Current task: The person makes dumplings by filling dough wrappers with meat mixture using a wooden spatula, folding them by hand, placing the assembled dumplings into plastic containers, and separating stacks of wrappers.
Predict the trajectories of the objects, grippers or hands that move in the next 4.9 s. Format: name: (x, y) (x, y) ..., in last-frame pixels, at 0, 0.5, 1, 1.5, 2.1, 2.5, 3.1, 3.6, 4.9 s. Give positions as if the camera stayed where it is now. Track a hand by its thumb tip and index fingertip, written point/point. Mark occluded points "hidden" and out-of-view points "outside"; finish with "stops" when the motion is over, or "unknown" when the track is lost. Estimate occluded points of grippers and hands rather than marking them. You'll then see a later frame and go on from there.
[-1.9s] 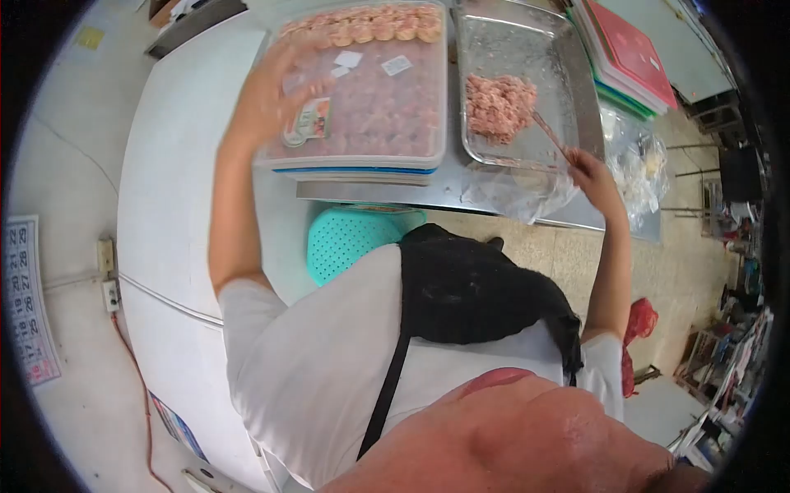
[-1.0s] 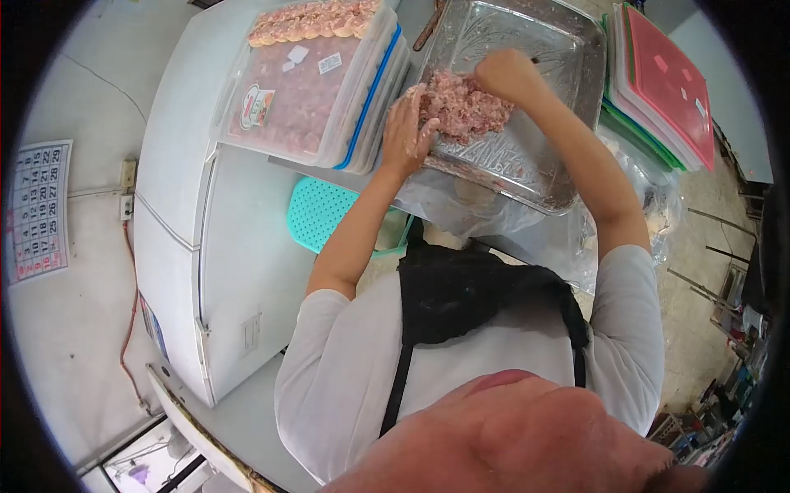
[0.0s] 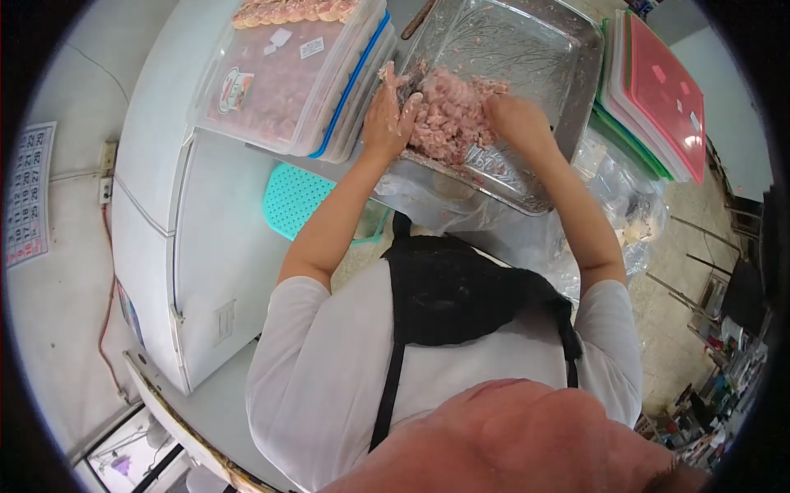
wooden spatula: (489, 104) (510, 124) (487, 140) (463, 108) (504, 85) (489, 109) (498, 106) (535, 145) (471, 134)
right hand: (494, 114)/(499, 113) (529, 123)/(554, 130) (497, 146)/(516, 151) (473, 116)/(481, 114) (494, 77)/(501, 77) (496, 101)/(500, 99) (518, 117)/(504, 104) (541, 145)/(544, 143) (478, 139)/(492, 138)

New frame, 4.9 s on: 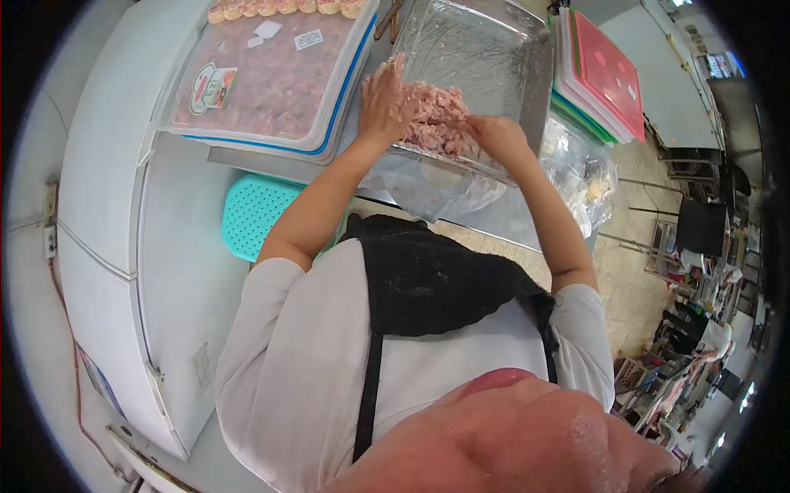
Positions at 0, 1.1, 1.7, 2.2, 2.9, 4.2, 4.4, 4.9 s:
wooden spatula: (457, 123) (507, 40) (485, 107) (465, 148) (462, 121) (475, 112) (458, 96) (460, 114)
single dumpling wrapper: hidden hidden hidden hidden hidden (417, 152) (439, 164) (415, 141)
left hand: (415, 90)/(399, 58) (446, 202)/(449, 190) (440, 191)/(440, 176) (439, 178)/(437, 168) (438, 170)/(435, 164) (406, 135)/(415, 130) (439, 162)/(443, 143) (422, 144)/(428, 137)
right hand: (466, 127)/(475, 126) (513, 59)/(513, 60) (509, 118)/(509, 114) (473, 175)/(481, 143) (474, 140)/(488, 129) (511, 131)/(508, 128) (490, 99)/(495, 99) (467, 115)/(472, 120)

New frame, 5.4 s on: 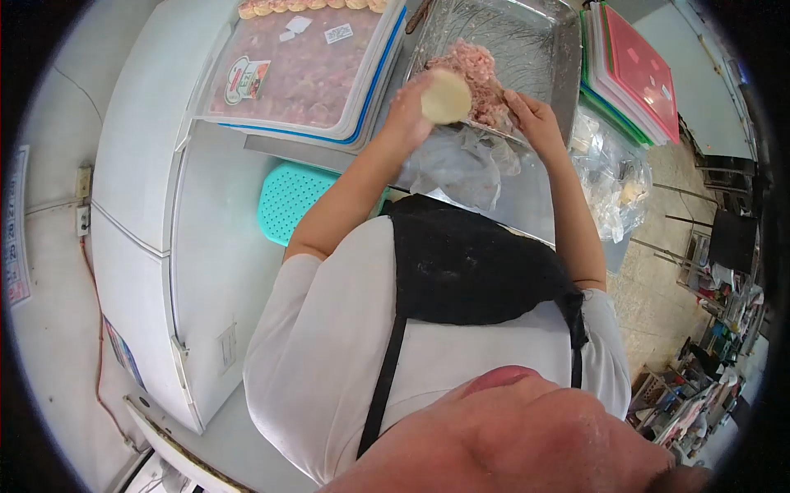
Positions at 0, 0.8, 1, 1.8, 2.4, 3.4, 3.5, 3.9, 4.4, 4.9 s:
wooden spatula: (496, 96) (507, 94) (529, 98) (513, 109) (506, 109) (518, 108) (541, 142) (544, 197) (500, 107) (511, 125)
single dumpling wrapper: (444, 97) (460, 81) (447, 52) (479, 112) (468, 103) (292, 41) (311, 29) (378, 15) hidden hidden
crumpled clear plastic sheet: (459, 168) (459, 168) (459, 168) (459, 168) (459, 168) (459, 168) (459, 168) (459, 168) (459, 168) (504, 174)
left hand: (427, 73)/(445, 74) (431, 44)/(467, 45) (459, 60)/(435, 22) (494, 134)/(487, 104) (483, 118)/(476, 99) (296, 61)/(304, 29) (315, 46)/(323, 11) (379, 29)/outside (360, 40)/outside (498, 198)/(506, 173)
right hand: (506, 96)/(498, 105) (549, 113)/(545, 102) (558, 111)/(556, 112) (554, 122)/(544, 112) (536, 123)/(533, 111) (529, 157)/(527, 143) (537, 187)/(534, 172) (529, 234)/(529, 220) (514, 120)/(515, 113) (523, 203)/(526, 182)

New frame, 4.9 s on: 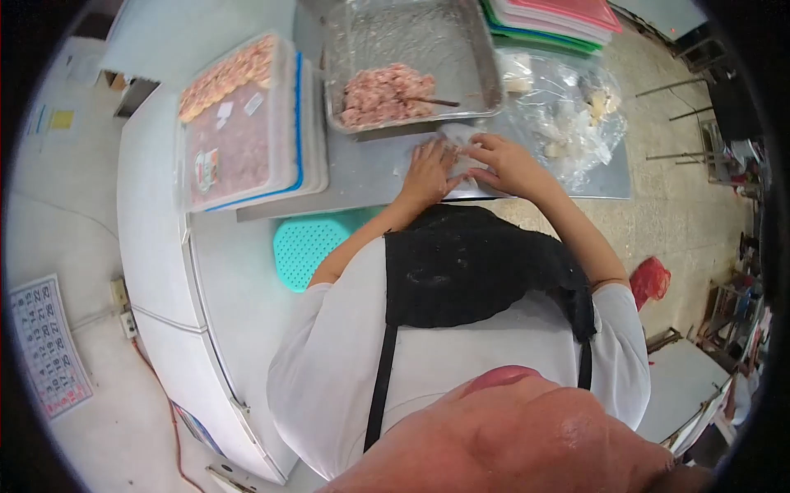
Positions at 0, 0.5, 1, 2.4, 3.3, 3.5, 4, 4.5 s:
crumpled clear plastic sheet: (462, 150) (574, 133) (566, 110) hidden hidden hidden hidden hidden
large clear plastic bag: (570, 121) (589, 118) (583, 119) (574, 116) stops
small clear plastic wrapper bag: (600, 99) (600, 99) (601, 90) (570, 99) (411, 159) (419, 162) (424, 163) (431, 160)
stack of round dough wrappers: (601, 99) (601, 99) (605, 94) (581, 108) (403, 157) (414, 157) (419, 154) (413, 159)
left hand: (461, 175)/(458, 148) (584, 158)/(589, 118) (572, 151)/(562, 139) (582, 111)/(566, 66) (403, 190)/(390, 132) (411, 192)/(404, 137) (416, 162)/(410, 150) (381, 158)/(381, 151)
right hand: (474, 169)/(467, 147) (589, 102)/(584, 98) (578, 97)/(579, 92) (616, 87)/(592, 68) (410, 179)/(412, 136) (423, 163)/(425, 140) (434, 164)/(434, 147) (471, 146)/(474, 145)

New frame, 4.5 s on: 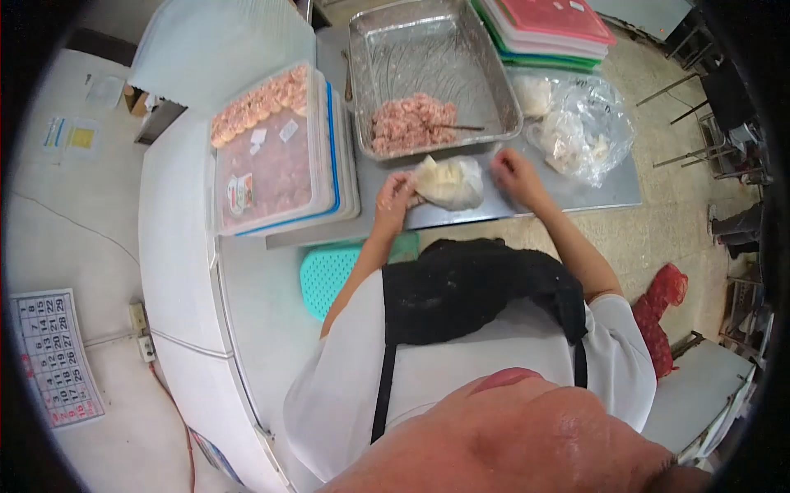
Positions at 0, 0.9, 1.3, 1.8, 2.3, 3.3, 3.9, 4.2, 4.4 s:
small clear plastic wrapper bag: (457, 184) (466, 184) (449, 191) (471, 191) (460, 202) (463, 210) (462, 198) (463, 202) (471, 203)
stack of round dough wrappers: (442, 182) (447, 178) (445, 179) (447, 183) (447, 183) (447, 183) (455, 184) (431, 180) (396, 175)
left hand: (413, 182)/(413, 176) (395, 183)/(397, 179) (432, 208)/(423, 191) (396, 202)/(396, 193) (399, 191)/(394, 169) (422, 182)/(419, 168) (463, 188)/(457, 164) (410, 167)/(413, 159) (370, 169)/(381, 158)
right hand: (495, 167)/(497, 166) (514, 176)/(511, 160) (473, 201)/(471, 182) (508, 183)/(510, 170) (496, 169)/(497, 167) (478, 166)/(472, 159) (471, 170)/(468, 165) (472, 171)/(465, 165) (456, 179)/(449, 171)

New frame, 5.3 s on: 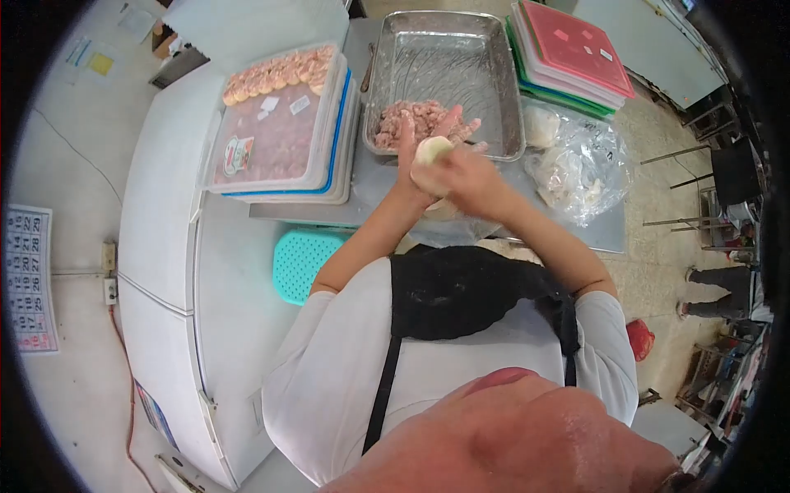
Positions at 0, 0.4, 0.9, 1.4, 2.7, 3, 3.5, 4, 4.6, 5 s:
stack of round dough wrappers: (432, 158) (473, 151) (502, 151) (543, 145) (514, 171) (513, 177) (440, 187) (436, 196) stops
small stack of round dough wrappers: (442, 210) (442, 210) (442, 210) (442, 210) (431, 187) (428, 186) (370, 183) (411, 152) (436, 153) (368, 156)
left hand: (398, 118)/(457, 109) (445, 106)/(507, 108) (471, 115)/(524, 116) (480, 119)/(483, 122) (432, 163)/(433, 147) (427, 194)/(418, 164) (358, 184)/(364, 177) (401, 150)/(413, 141) (426, 143)/(440, 137) (364, 154)/(358, 143)
right hand: (440, 183)/(424, 172) (474, 153)/(470, 127) (509, 152)/(498, 132) (551, 131)/(544, 118) (515, 159)/(512, 146) (513, 167)/(509, 153) (447, 180)/(442, 165) (428, 147)/(423, 142) (486, 148)/(481, 147) (433, 188)/(433, 182)

